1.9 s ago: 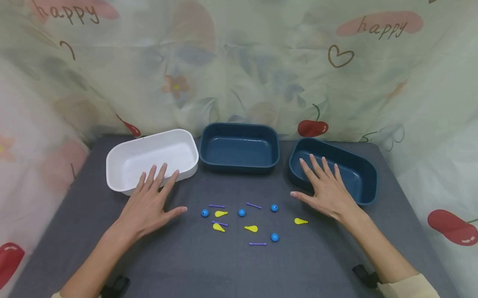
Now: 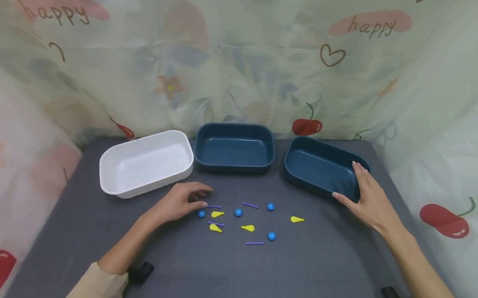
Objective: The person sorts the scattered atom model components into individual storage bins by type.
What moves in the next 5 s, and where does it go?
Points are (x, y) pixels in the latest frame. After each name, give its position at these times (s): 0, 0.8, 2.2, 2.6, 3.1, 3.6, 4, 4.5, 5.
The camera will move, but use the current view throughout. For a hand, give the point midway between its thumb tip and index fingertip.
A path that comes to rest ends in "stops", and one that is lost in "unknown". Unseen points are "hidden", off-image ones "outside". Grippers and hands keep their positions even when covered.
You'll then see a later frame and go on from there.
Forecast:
purple bond stick: (214, 206) (214, 206) (232, 190) (247, 174) (264, 166) (278, 154) (295, 148) (311, 149) (321, 148)
left hand: (211, 196) (211, 202) (228, 189) (240, 176) (258, 167) (271, 156) (288, 150) (303, 150) (312, 150)
right hand: (340, 178) (355, 181) stops

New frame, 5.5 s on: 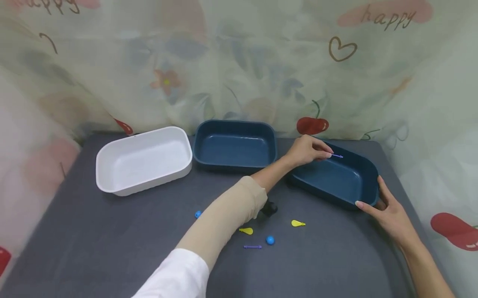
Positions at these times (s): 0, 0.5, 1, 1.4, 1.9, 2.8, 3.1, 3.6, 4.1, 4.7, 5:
purple bond stick: (336, 156) (334, 156) (329, 161) (325, 170) (311, 181) stops
left hand: (327, 154) (327, 155) (324, 160) (321, 165) (326, 159) (325, 151) (313, 153) (289, 160) (262, 170) (241, 185) (230, 194)

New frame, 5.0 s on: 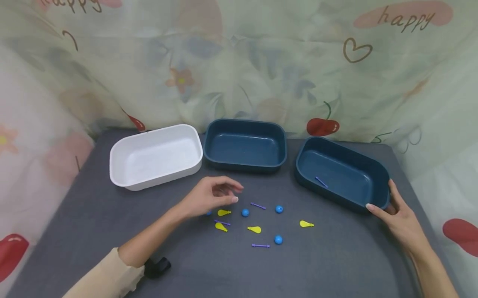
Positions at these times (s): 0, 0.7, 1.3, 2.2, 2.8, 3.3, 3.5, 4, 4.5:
purple bond stick: (223, 222) (223, 222) (223, 222) (222, 222) (222, 225) (230, 215) (234, 209) (251, 199) (268, 188)
left hand: (240, 192) (219, 213) (215, 217) (219, 218) (219, 219) (226, 211) (230, 208) (244, 200) (260, 189)

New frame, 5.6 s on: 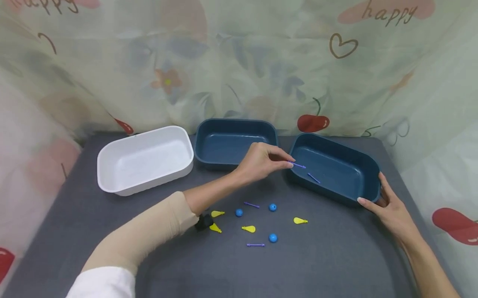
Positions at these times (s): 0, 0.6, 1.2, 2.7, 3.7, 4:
purple bond stick: (298, 165) (311, 161) (328, 158) (333, 159) (327, 165) (327, 164)
left hand: (290, 164) (304, 159) (320, 156) (324, 157) (318, 160) (320, 156)

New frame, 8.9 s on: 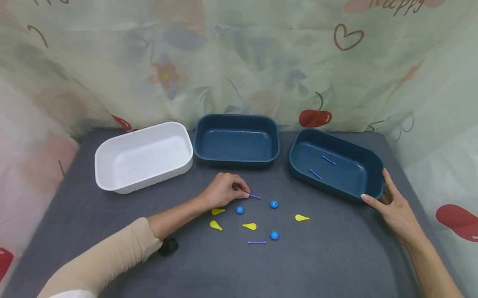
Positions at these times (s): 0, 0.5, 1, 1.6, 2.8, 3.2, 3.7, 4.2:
purple bond stick: (253, 195) (258, 189) (264, 183) (282, 178) (312, 158) (321, 155) (329, 152) (339, 153)
left hand: (249, 194) (252, 188) (259, 182) (275, 176) (303, 155) (311, 153) (319, 150) (328, 150)

